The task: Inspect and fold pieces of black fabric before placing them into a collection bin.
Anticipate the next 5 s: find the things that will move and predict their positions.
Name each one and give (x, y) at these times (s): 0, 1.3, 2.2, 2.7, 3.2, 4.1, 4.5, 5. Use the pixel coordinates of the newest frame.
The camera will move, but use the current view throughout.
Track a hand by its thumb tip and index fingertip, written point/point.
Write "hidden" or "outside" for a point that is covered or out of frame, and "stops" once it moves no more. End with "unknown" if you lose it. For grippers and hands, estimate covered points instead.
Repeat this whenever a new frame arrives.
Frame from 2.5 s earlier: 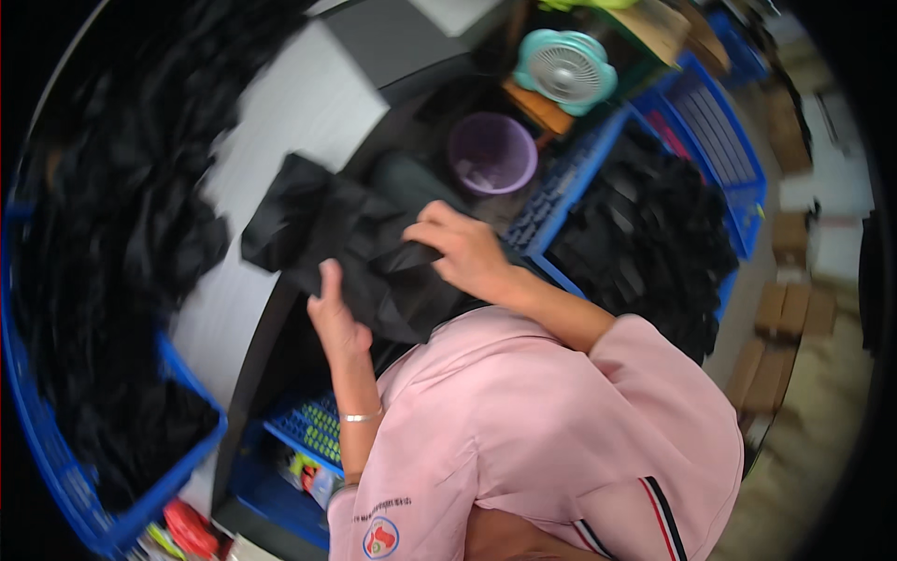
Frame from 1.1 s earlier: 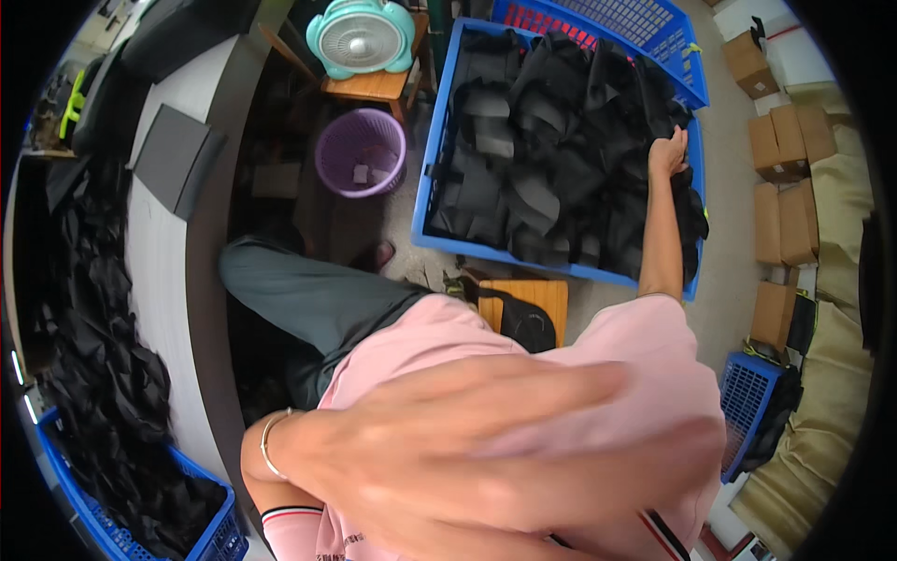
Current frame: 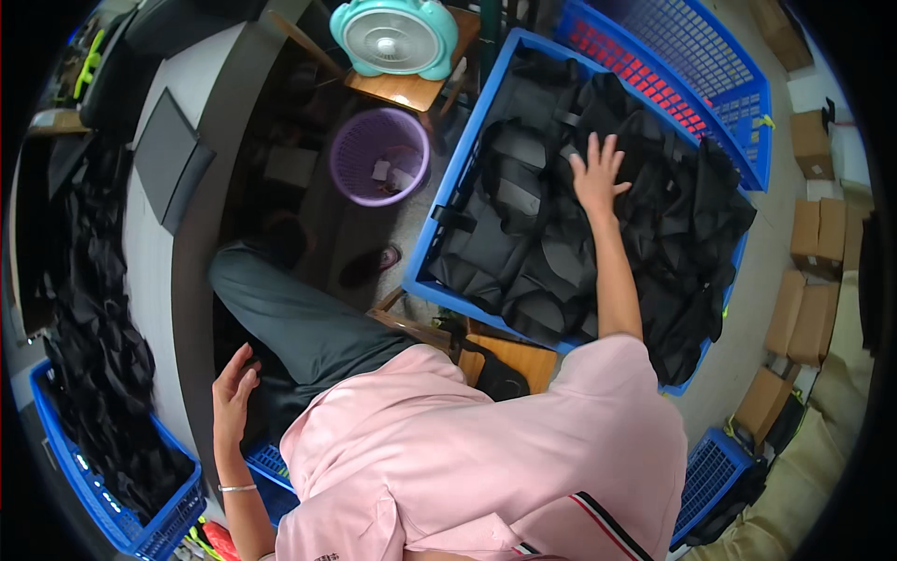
left hand: (253, 373)/(246, 347) (266, 399)/(264, 391) (270, 395)/(266, 386) (236, 366)/(237, 356) (456, 174)/(446, 134) (467, 155)/(475, 109) stops
right hand: (574, 160)/(593, 137) (496, 293)/(505, 259) (642, 210)/(658, 197) (642, 205)/(661, 198) (539, 128)/(575, 111) (610, 156)/(651, 152) (638, 195)/(652, 196) (711, 269)/(723, 272)

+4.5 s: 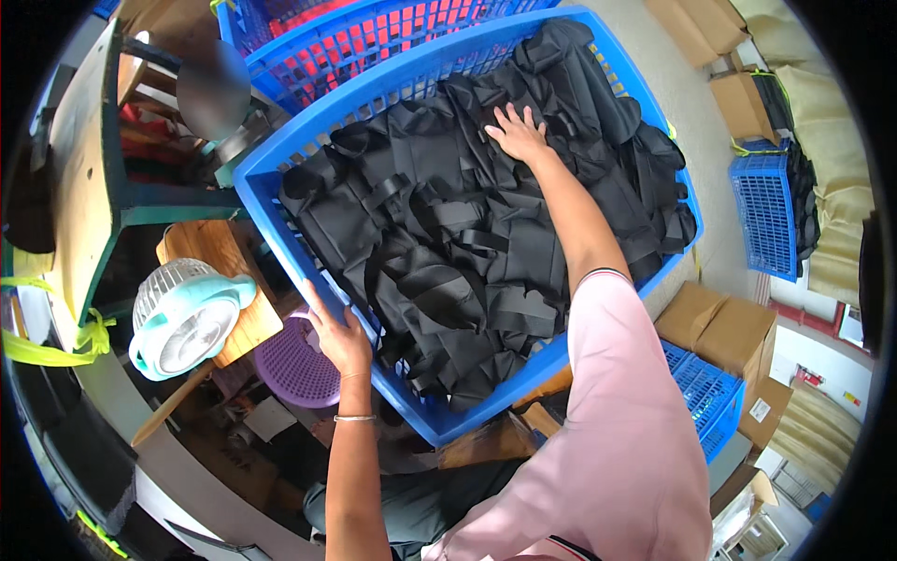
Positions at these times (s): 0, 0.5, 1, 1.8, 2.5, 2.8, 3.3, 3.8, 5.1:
left hand: (346, 312)/(302, 284) (344, 315)/(302, 285) (342, 317)/(299, 287) (353, 299)/(312, 270) (361, 299)/(309, 273) (380, 429)/(351, 406) outside outside outside
right hand: (490, 129)/(499, 111) (616, 107)/(626, 95) (592, 117)/(589, 103) (636, 198)/(639, 183) (558, 269)/(573, 231) (559, 266)/(561, 234) (461, 280)/(462, 234) (386, 452)/(386, 435) outside

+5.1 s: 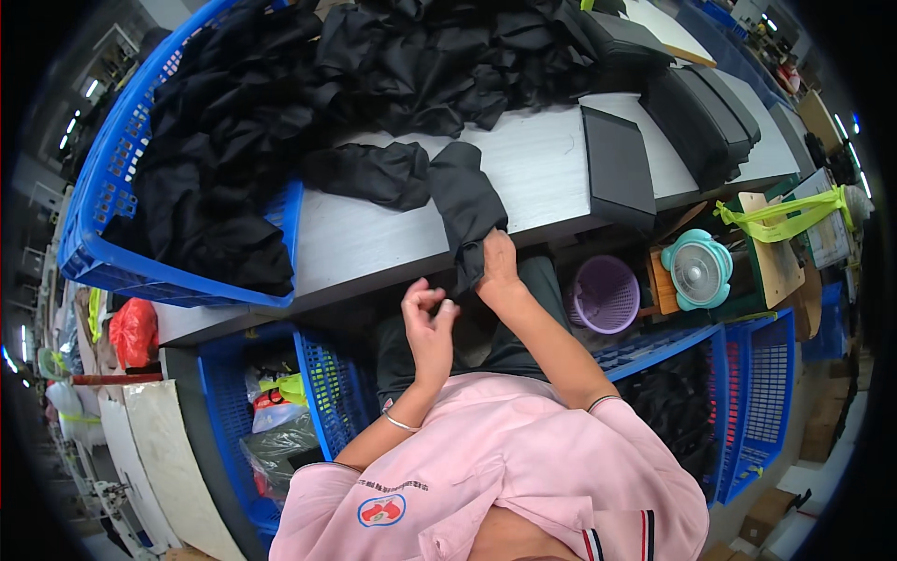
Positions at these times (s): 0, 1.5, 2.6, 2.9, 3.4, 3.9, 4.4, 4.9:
black fabric pouch with strap: (467, 208) (543, 296) (516, 209) (472, 224) (483, 270) (486, 303) (449, 296) (478, 279)
left hand: (450, 302)/(436, 292) (505, 274)/(504, 231) (476, 166)/(487, 184) (429, 143)/(439, 162) (447, 188)/(461, 213) (530, 272)/(537, 231) (463, 239)/(474, 229) (466, 288)/(471, 263)
right hand: (462, 245)/(462, 227) (509, 277)/(497, 247) (489, 212)/(489, 195) (514, 301)/(500, 286) (513, 210)/(506, 223) (513, 300)/(508, 303) (493, 269)/(497, 266) (532, 199)/(517, 199)

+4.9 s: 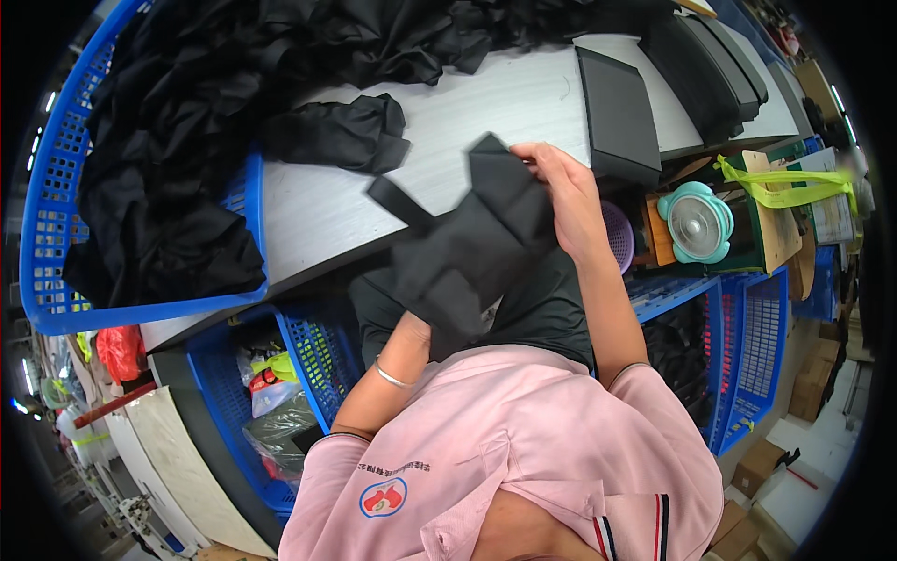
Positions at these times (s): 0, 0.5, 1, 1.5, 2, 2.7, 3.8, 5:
black fabric pouch with strap: (469, 245) (437, 230) (476, 149) (498, 155) (489, 133) (498, 135) (498, 135) (518, 138)
stiff black insert panel: (618, 115) (618, 115) (618, 115) (618, 115) (618, 115) (618, 115) (453, 225) (525, 170)
left hand: (457, 256)/(460, 226) (461, 243)/(460, 215) (438, 203)/(446, 195) (442, 148)/(463, 142) (452, 143)/(440, 131) (474, 154)/(435, 116) (481, 262)/(493, 204) (526, 235)/(559, 206)
right hand: (532, 159)/(513, 157) (520, 234)/(517, 227) (564, 97)/(563, 84) (550, 163)/(511, 156) (544, 139)/(552, 128) (583, 126)/(599, 113) (537, 286)/(538, 287) (520, 200)/(524, 196)

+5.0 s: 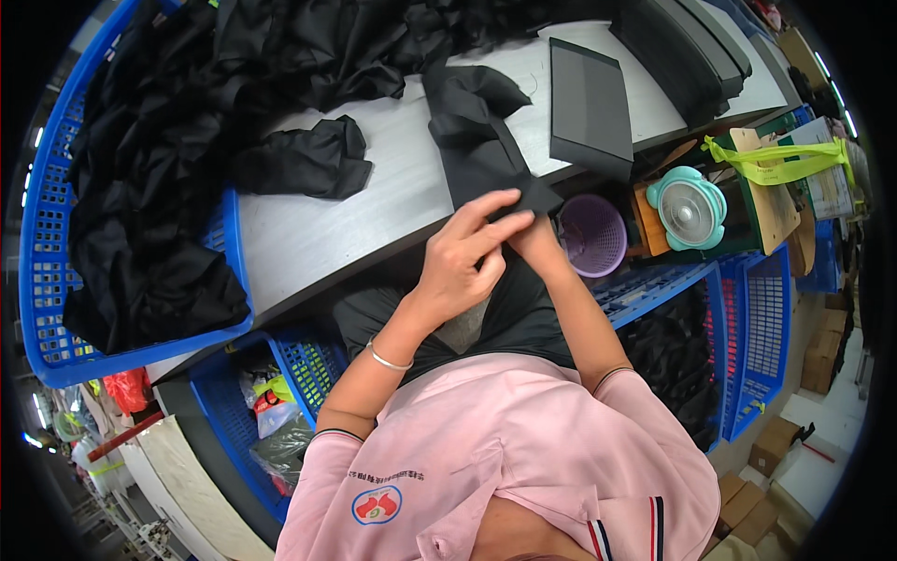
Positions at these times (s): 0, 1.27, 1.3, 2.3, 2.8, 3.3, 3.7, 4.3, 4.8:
black fabric pouch with strap: (484, 143) (502, 165) (501, 165) (479, 149) (473, 158) (494, 180) (438, 242) (471, 281) (725, 358)
left hand: (491, 249)/(522, 217) (469, 276)/(465, 225) (468, 276)/(464, 225) (440, 245)/(453, 236) (473, 262)/(482, 267) (440, 295)/(430, 272) (433, 275)/(438, 261) (450, 299)/(474, 286) (486, 310)/(490, 290)
right hand: (488, 209)/(493, 205) (520, 191)/(506, 174) (520, 191)/(506, 174) (459, 244)/(451, 209) (456, 243)/(444, 222) (467, 260)/(466, 232) (520, 316)/(517, 306) (542, 286)/(536, 286) (736, 380)/(741, 377)

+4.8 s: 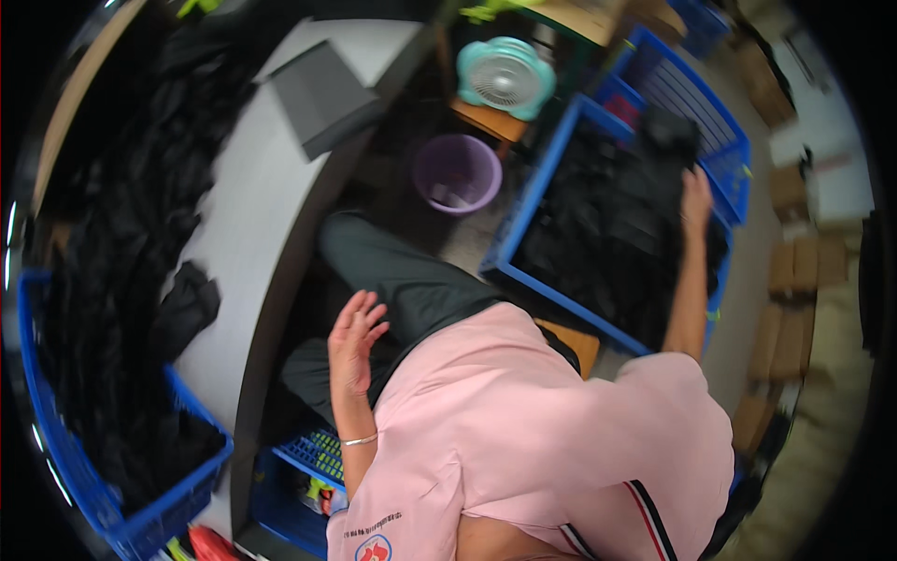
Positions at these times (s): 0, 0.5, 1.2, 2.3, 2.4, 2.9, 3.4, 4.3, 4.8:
black fabric pouch with strap: (182, 311) (182, 311) (186, 297) (246, 269) (249, 272) (251, 287) (254, 331) (313, 319) (302, 291)
left hand: (361, 312)/(363, 293) (316, 309)/(316, 294) (243, 325)/(249, 314) (324, 317)/(321, 319) (337, 326)/(332, 327) (202, 307)/(207, 305) (188, 328)/(192, 325) (303, 329)/(305, 304) (304, 321)/(300, 300)
right hand: (685, 170)/(690, 164) (337, 222)/(330, 220) (213, 332)/(203, 331) (287, 290)/(282, 288) (274, 287)/(267, 284) (227, 306)/(219, 303) (280, 297)/(275, 270) (260, 362)/(276, 364) (303, 370)/(311, 373)

